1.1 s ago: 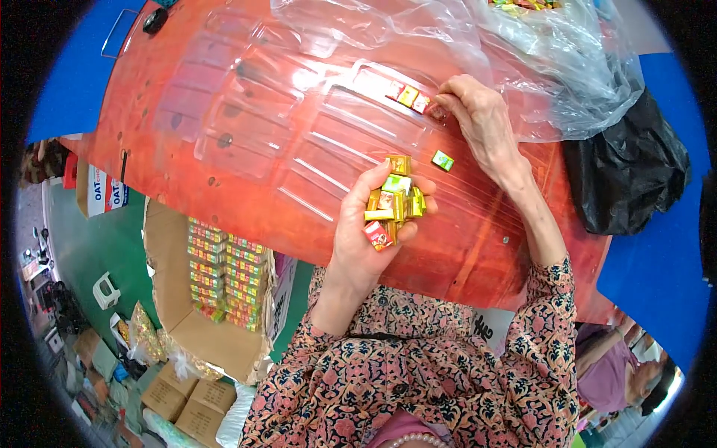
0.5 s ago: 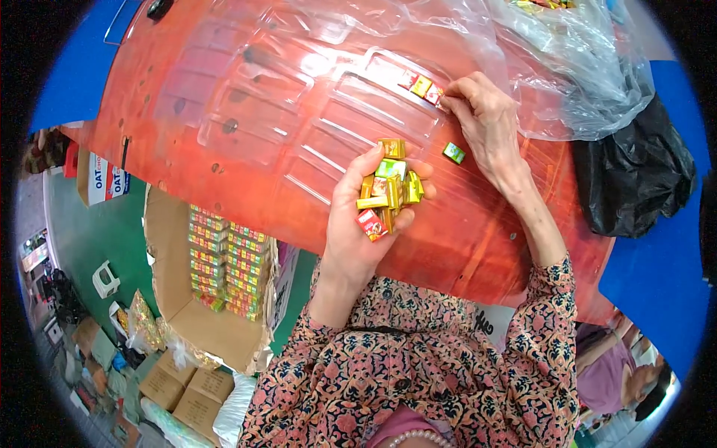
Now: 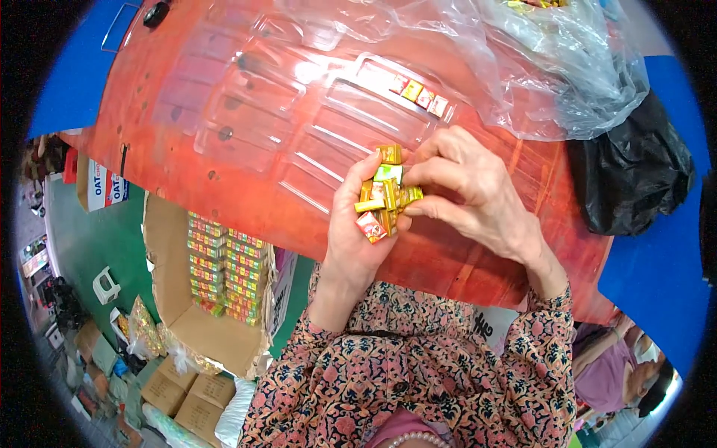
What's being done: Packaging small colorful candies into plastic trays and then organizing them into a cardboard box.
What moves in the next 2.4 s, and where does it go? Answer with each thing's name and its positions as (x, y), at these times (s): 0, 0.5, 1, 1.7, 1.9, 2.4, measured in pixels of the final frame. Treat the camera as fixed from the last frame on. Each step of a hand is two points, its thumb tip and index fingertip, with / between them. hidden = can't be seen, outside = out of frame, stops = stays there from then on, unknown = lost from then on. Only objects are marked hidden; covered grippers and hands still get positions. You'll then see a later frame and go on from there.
handful of colorful wrapped candies: (382, 195) (390, 202) (382, 202) (364, 198) stops
yellow-green wrapped candy: (411, 196) (459, 162) (479, 151) (379, 69) (380, 74) (381, 81)
left hand: (365, 157)/(397, 152) (373, 161)/(406, 162) (364, 161)/(400, 161) (338, 161)/(375, 155) (339, 162)/(376, 156) (342, 163)/(381, 159)
right hand: (415, 211)/(412, 177) (466, 170)/(465, 143) (486, 146)/(482, 139) (396, 82)/(389, 71) (394, 94)/(383, 81) (388, 82)/(389, 69)

